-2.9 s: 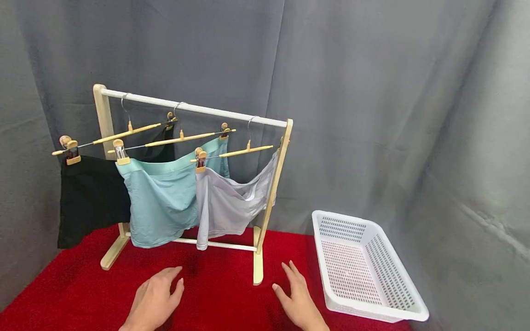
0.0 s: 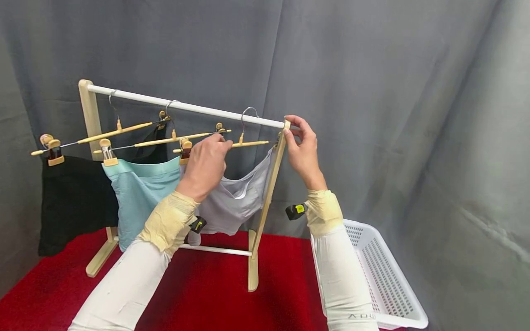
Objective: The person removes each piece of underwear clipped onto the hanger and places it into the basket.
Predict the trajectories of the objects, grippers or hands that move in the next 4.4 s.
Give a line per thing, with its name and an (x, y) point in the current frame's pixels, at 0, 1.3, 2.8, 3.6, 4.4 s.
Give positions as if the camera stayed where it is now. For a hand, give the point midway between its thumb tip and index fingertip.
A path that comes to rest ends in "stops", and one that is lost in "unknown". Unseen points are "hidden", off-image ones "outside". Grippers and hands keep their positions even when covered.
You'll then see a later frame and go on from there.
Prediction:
wooden clip hanger: (240, 144) (199, 202) (207, 210) (218, 216) (221, 219)
light gray underwear: (232, 200) (201, 257) (202, 255) (207, 257) (210, 259)
left hand: (230, 149) (191, 207) (198, 213) (209, 217) (212, 219)
right hand: (286, 128) (285, 128) (273, 203) (274, 208) (274, 216)

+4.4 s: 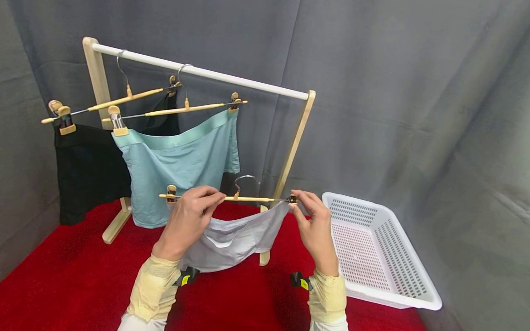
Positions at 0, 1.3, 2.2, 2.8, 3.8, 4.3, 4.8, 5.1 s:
wooden clip hanger: (236, 199) (240, 201) (241, 200) (249, 206) (255, 209) (260, 208) stops
light gray underwear: (230, 241) (233, 253) (234, 255) (237, 257) (237, 257) (225, 254) stops
left hand: (227, 199) (232, 201) (235, 201) (242, 206) (241, 207) (214, 190) (214, 195) (213, 198)
right hand: (290, 198) (293, 199) (295, 194) (272, 200) (262, 211) (267, 209) stops

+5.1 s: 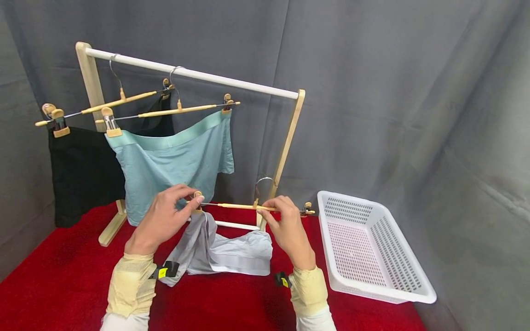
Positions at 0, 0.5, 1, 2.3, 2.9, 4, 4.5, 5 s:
wooden clip hanger: (256, 207) (257, 205) (257, 205) (258, 204) (251, 207) (242, 207) (232, 200) (233, 202)
left hand: (207, 197) (209, 195) (209, 194) (226, 192) (244, 207) (238, 209) (229, 203) (228, 203)
right hand: (262, 208) (264, 207) (263, 208) (263, 206) (258, 209) (251, 209) (228, 235) (213, 237)

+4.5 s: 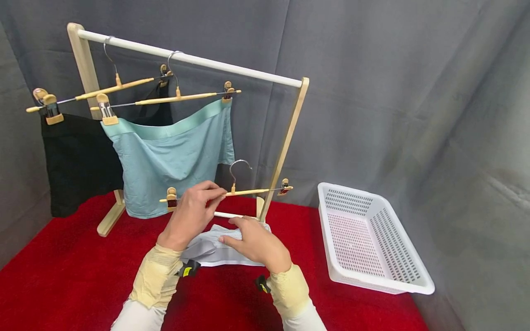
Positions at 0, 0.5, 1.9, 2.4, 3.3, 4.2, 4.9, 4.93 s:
light gray underwear: (217, 248) (213, 243) (217, 243) (246, 227) (324, 215) (377, 227) (365, 245) (364, 246)
right hand: (228, 227) (213, 228) (235, 231) (264, 218) (332, 207) (387, 219) (371, 229) (371, 229)

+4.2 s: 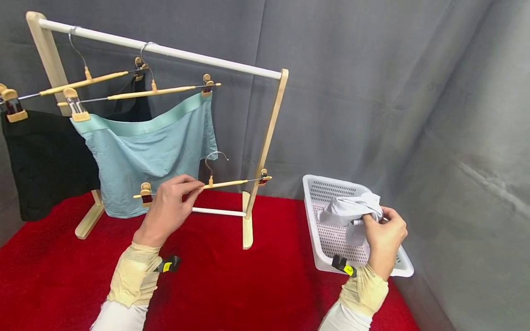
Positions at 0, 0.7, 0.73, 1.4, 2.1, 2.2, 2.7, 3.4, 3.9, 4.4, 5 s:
wooden clip hanger: (210, 185) (211, 186) (211, 186) (212, 186) (209, 185) (207, 184) (199, 180) (182, 137) (191, 109) (205, 97) (215, 94)
light gray underwear: (351, 213) (341, 231) (340, 232) (360, 245) stops
left hand: (208, 188) (209, 188) (209, 188) (210, 189) (207, 188) (205, 187) (196, 183) (181, 143) (189, 116) (201, 102) (213, 101)
right hand: (368, 208) (354, 218) (354, 218) (348, 214) (336, 195) (331, 191) (290, 164) (280, 98) (280, 84) stops

